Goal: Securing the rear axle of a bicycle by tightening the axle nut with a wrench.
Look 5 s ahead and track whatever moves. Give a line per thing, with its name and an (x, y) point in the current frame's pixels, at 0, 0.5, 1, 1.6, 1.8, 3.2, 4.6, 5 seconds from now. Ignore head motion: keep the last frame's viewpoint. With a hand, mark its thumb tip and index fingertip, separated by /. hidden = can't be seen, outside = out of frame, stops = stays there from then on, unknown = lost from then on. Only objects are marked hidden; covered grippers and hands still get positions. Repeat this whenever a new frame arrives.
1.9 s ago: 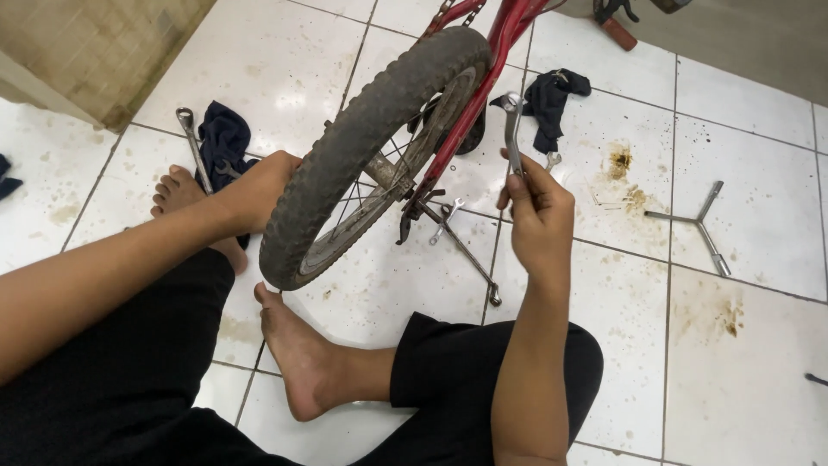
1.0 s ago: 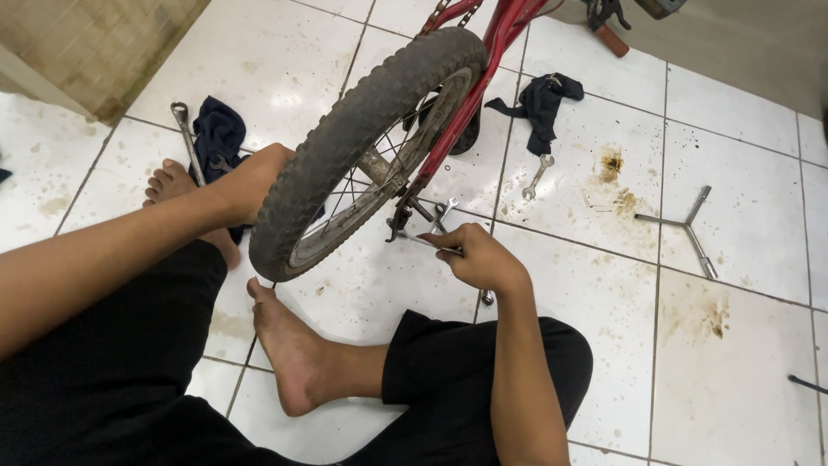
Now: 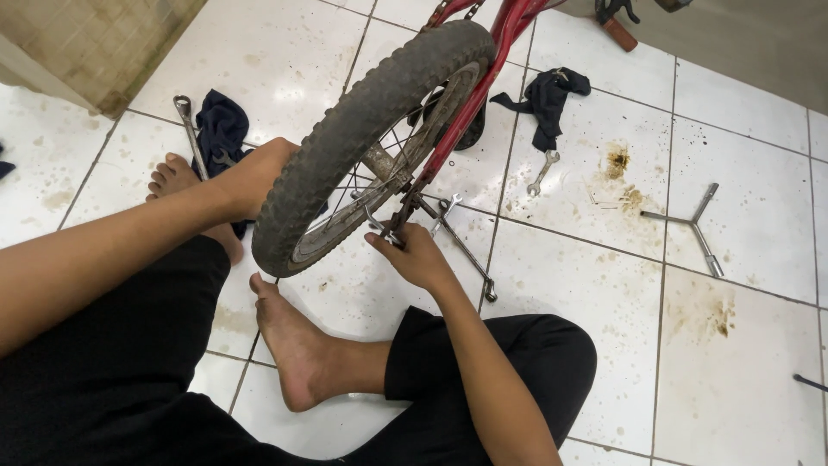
silver offset ring wrench: (387, 233) (394, 235) (453, 238) (397, 232) (400, 232) (460, 208) (437, 220) (404, 231)
dark metal hooked axle bracket: (395, 224) (395, 225) (391, 230) (381, 237) stops
right hand: (369, 240)/(378, 241) (385, 252)/(398, 252) (420, 257)/(446, 263) (397, 209)/(396, 244) (395, 208)/(398, 244) (478, 216)/(467, 198) (391, 234)/(425, 250) (390, 219)/(399, 242)

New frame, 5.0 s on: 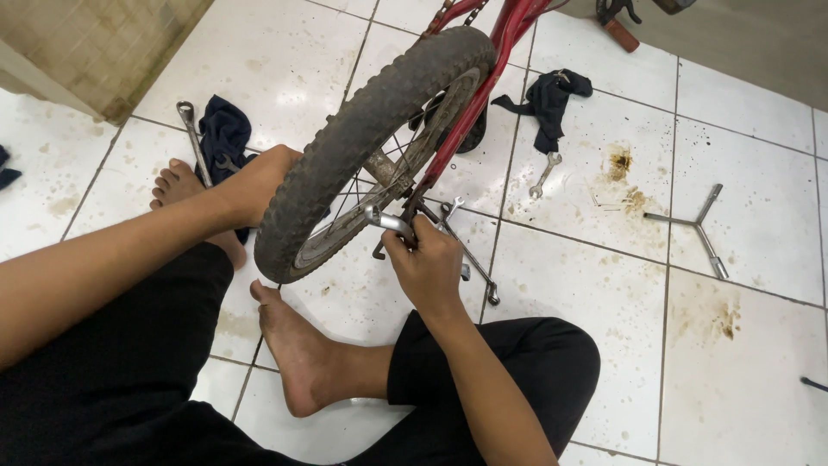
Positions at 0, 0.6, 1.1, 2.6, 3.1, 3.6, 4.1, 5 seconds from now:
silver offset ring wrench: (408, 233) (406, 231) (497, 207) (523, 217) (508, 212) (483, 191) (502, 170) (498, 155)
left hand: (327, 187)/(294, 204) (324, 191)/(293, 205) (318, 193)/(289, 205) (317, 194)/(293, 203) (316, 194)/(294, 204) (315, 195)/(295, 203) stops
right hand: (394, 221)/(403, 244) (379, 232)/(402, 244) (497, 216)/(491, 219) (584, 190)/(567, 186) (559, 199)/(548, 190) (505, 179)/(514, 178) (514, 161)/(522, 144) (506, 148)/(557, 118)

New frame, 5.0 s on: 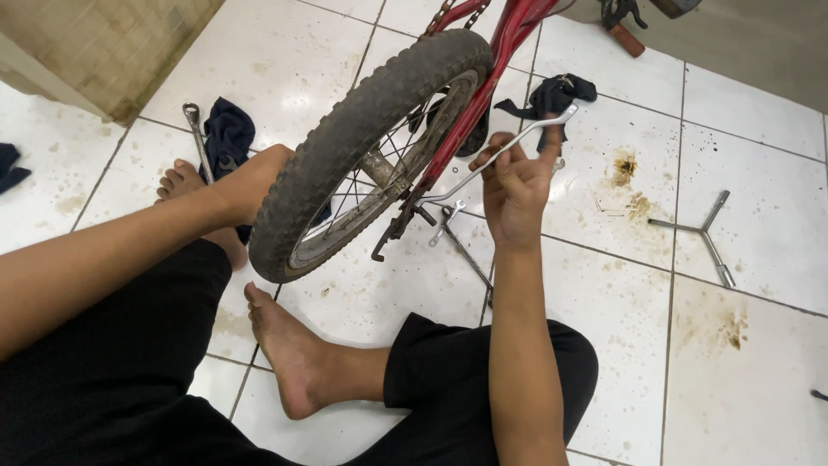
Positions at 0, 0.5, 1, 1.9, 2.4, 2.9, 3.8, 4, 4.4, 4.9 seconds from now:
silver offset ring wrench: (498, 155) (472, 182) (398, 260) (506, 165) (508, 192) (494, 200) (469, 211) (477, 216) (466, 211) (468, 218)
left hand: (313, 201)/(298, 206) (314, 201)/(300, 206) (314, 202)/(298, 206) (330, 204)/(289, 201) (331, 197)/(297, 200) stops
right hand: (506, 149)/(558, 119) (455, 168)/(476, 175) (366, 301)/(373, 314) (502, 161)/(530, 153) (501, 185)/(523, 154) (521, 188)/(528, 180) (483, 206)/(491, 199) (490, 209)/(496, 200) (482, 208)/(488, 200) (481, 209)/(487, 201)

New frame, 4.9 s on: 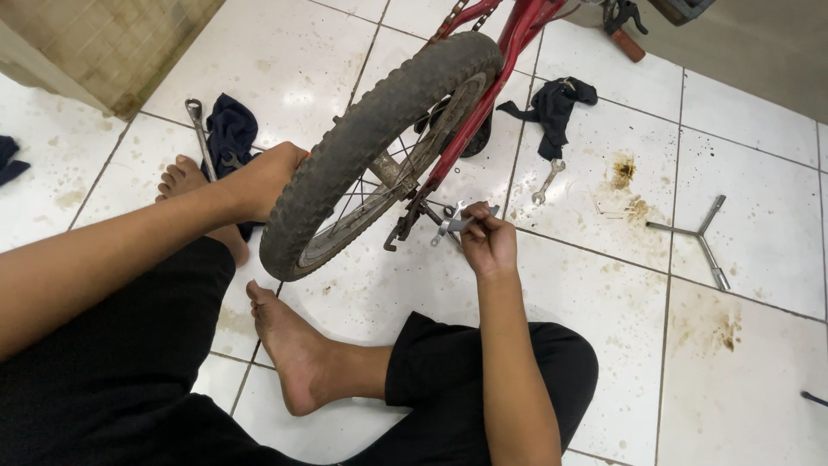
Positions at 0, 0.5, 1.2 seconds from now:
silver offset ring wrench: (470, 220) (453, 216) (441, 215)
right hand: (483, 212)/(489, 204) (469, 207)/(472, 208) (445, 208)/(448, 209)

